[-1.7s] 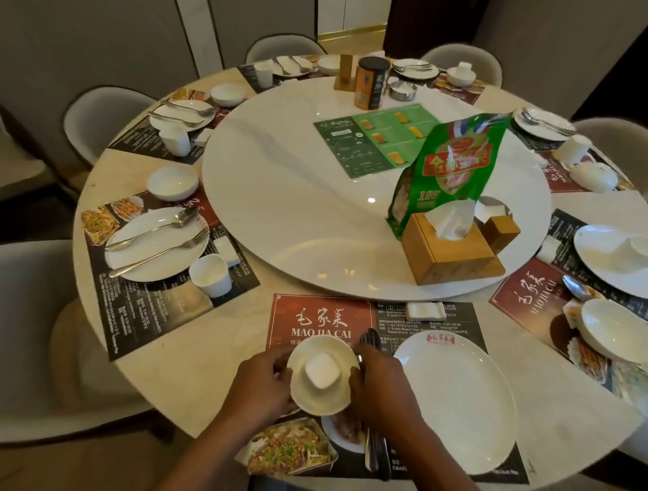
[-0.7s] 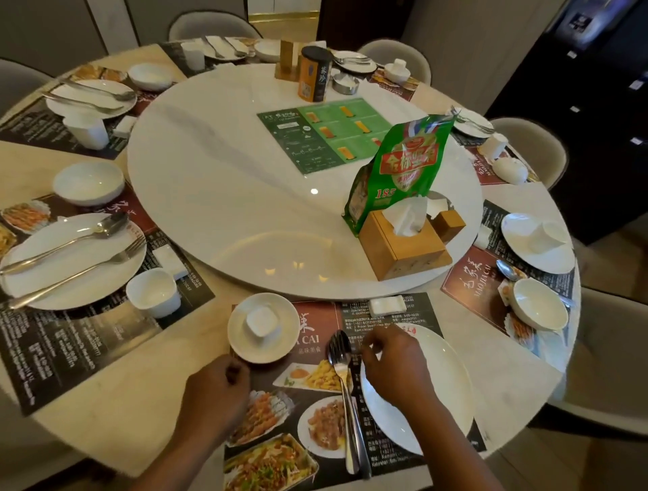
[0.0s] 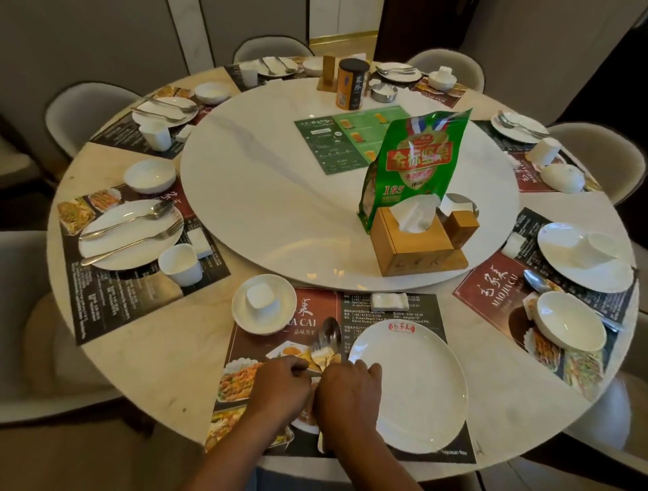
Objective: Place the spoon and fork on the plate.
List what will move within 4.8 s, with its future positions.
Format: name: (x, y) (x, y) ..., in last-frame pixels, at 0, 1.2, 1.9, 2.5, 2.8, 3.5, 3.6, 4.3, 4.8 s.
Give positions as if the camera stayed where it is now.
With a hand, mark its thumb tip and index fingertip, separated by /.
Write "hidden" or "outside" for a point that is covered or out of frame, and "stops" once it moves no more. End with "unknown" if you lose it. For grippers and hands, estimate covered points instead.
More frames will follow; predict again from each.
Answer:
white plate with red logo: (408, 385) (402, 385) (347, 388) (339, 381) stops
metal spoon: (330, 364) (249, 414) stops
metal fork: (321, 372) (247, 424) stops
left hand: (303, 371)/(314, 361) (288, 372)/(297, 365) (293, 385)/(303, 355) (291, 374)/(300, 351) (284, 364)/(287, 346) (266, 363)/(269, 341) (265, 362)/(268, 339) (256, 370)/(254, 338) (244, 355)/(244, 332)
right hand: (325, 378)/(328, 381) (418, 374)/(433, 356) (398, 373)/(396, 340) (390, 356)/(391, 336) (403, 312)/(399, 289) (402, 316)/(395, 304) (401, 316)/(395, 303) (399, 313)/(395, 300) (315, 304)/(317, 276)

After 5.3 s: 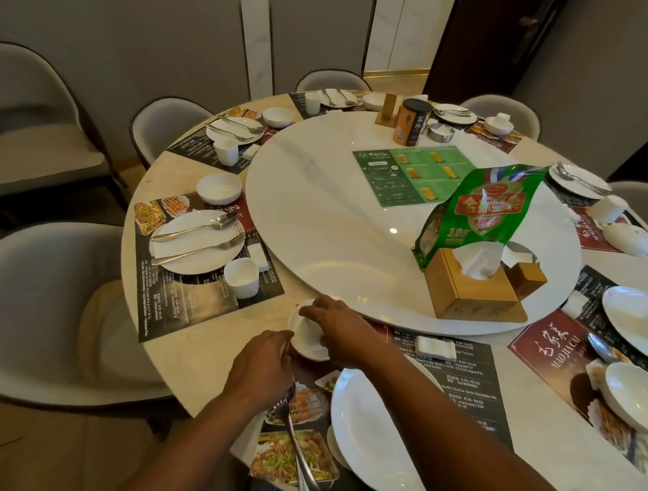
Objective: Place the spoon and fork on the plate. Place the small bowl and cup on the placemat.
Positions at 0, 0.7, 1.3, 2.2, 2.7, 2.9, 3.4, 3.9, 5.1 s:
small white cup: (311, 324) (464, 307) (501, 361) (488, 368) stops
metal spoon: (293, 433) (293, 433) (293, 433) (293, 433) (293, 433) (293, 433) (288, 424) (286, 431) (409, 432)
metal fork: (295, 445) (295, 445) (295, 445) (295, 445) (295, 445) (295, 445) (280, 429) (254, 423) (364, 422)
left hand: (292, 350)/(294, 324) (299, 359)/(300, 336) (399, 370)/(394, 341) (362, 402)/(358, 364) (283, 399)/(288, 388) (261, 410)/(263, 397) (266, 408)/(266, 401) (257, 394)/(251, 381) (370, 382)/(358, 375)
right hand: (326, 348)/(302, 307) (464, 317)/(464, 283) (484, 381)/(505, 343) (473, 386)/(494, 349) (437, 373)/(436, 352) (333, 422)/(324, 408) (281, 440)/(289, 423) (282, 419)/(282, 408) (403, 421)/(404, 404)

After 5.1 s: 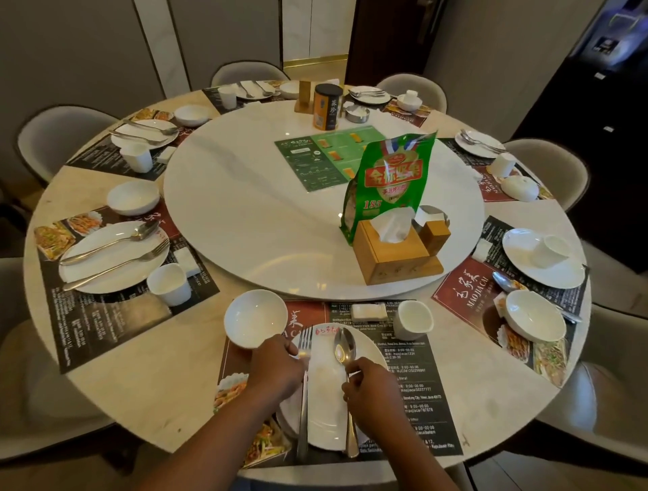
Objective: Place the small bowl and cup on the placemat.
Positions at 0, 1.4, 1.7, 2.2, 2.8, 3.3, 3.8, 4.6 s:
metal spoon: (348, 390) (316, 391) (317, 400) (316, 393) (313, 392) (317, 383) stops
metal fork: (305, 391) (307, 394) (342, 385) (350, 389) (351, 390) (355, 384) stops
left hand: (309, 355)/(297, 352) (305, 357)/(290, 349) (338, 354)/(325, 348) (328, 390)/(320, 361) (322, 389)/(317, 361) (283, 389)/(285, 362) (287, 382)/(285, 358) (289, 385)/(288, 359)
right hand: (343, 382)/(343, 367) (326, 370)/(319, 364) (335, 386)/(340, 370) (343, 387)/(348, 370) (346, 384)/(350, 368) (388, 380)/(395, 355) (390, 378)/(389, 357) (393, 378)/(395, 356)

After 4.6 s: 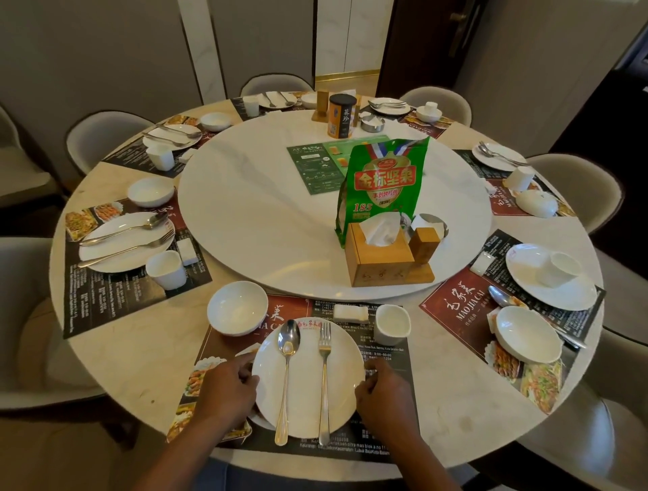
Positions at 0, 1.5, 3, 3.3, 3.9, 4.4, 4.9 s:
small white bowl: (237, 309) (237, 309) (455, 311) (455, 310) (465, 307) stops
small white bowl: (528, 335) (528, 335) (468, 307) stops
left hand: (255, 375)/(258, 350) (353, 370)/(364, 360) (462, 308)/(452, 293) (457, 310)/(447, 295) (532, 317)/(527, 303) (553, 336)/(537, 331) (541, 330)/(531, 325)
right hand: (360, 381)/(366, 360) (494, 404)/(491, 396) (489, 329)/(475, 280) (486, 331)/(470, 280) (578, 278)/(570, 274) (551, 331)/(528, 309) (540, 326)/(529, 315)

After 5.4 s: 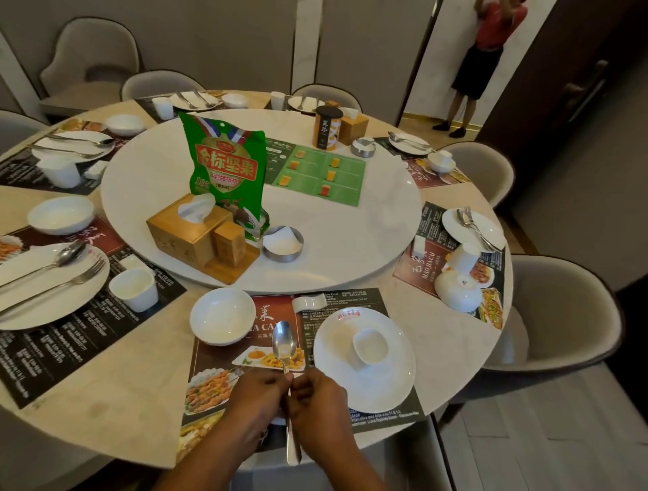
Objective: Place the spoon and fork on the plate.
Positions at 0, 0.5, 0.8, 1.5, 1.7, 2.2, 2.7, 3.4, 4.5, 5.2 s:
small white cup: (370, 348) (370, 348) (370, 348) (315, 359) (310, 361) (309, 356) (311, 355) stops
white plate with red logo: (364, 359) (364, 359) (365, 361) (314, 372) stops
metal spoon: (288, 388) (305, 384) (315, 380) (253, 386) (248, 388) (249, 387) (336, 380) (386, 377) (376, 378) (376, 378)
white chopstick rest: (309, 303) (309, 303) (309, 303) (309, 303) (309, 303) (309, 303) (309, 303) (309, 303) (311, 303) (323, 301)
left hand: (289, 374)/(300, 390) (312, 368)/(310, 370) (320, 366)/(328, 369) (258, 370)/(268, 376) (254, 371)/(262, 378) (255, 367)/(259, 374) (337, 364)/(341, 365) (328, 366)/(335, 362) (281, 357)/(282, 336) (282, 368)/(284, 341)
right hand: (291, 399)/(289, 388) (417, 346)/(417, 334) (407, 354)/(406, 338) (361, 369)/(361, 352) (357, 372)/(358, 355) (359, 361)/(360, 354) (340, 402)/(346, 387) (385, 388)/(387, 387) (329, 306)/(322, 296) (340, 304)/(331, 296)

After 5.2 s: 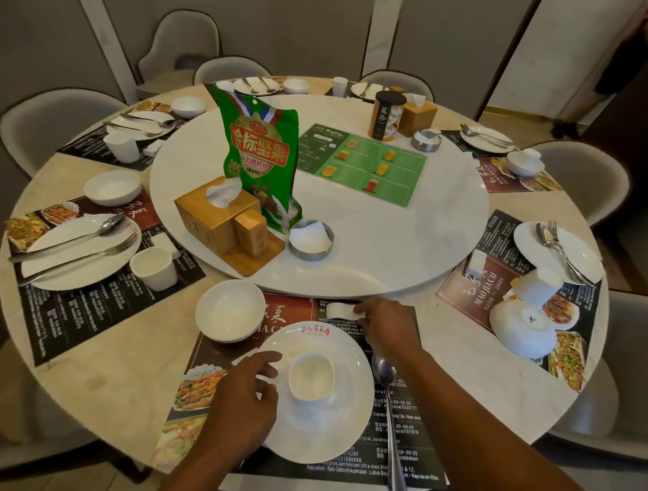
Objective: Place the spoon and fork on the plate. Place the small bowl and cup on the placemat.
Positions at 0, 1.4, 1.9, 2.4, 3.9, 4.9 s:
small white cup: (311, 379) (405, 322) stops
metal spoon: (390, 422) (390, 422) (390, 422) (390, 422) (388, 416) (287, 393)
metal fork: hidden hidden hidden hidden (398, 429) (376, 419)
left hand: (277, 384)/(282, 354) (330, 348)/(327, 319) (350, 334)/(347, 313) (361, 330)/(352, 315) (386, 395)/(391, 419) (293, 379)/(288, 385)
right hand: (363, 318)/(355, 307) (397, 342)/(410, 301) (396, 346)/(411, 296) (409, 397)/(414, 386) (389, 422)/(392, 427) (370, 413)/(378, 394)

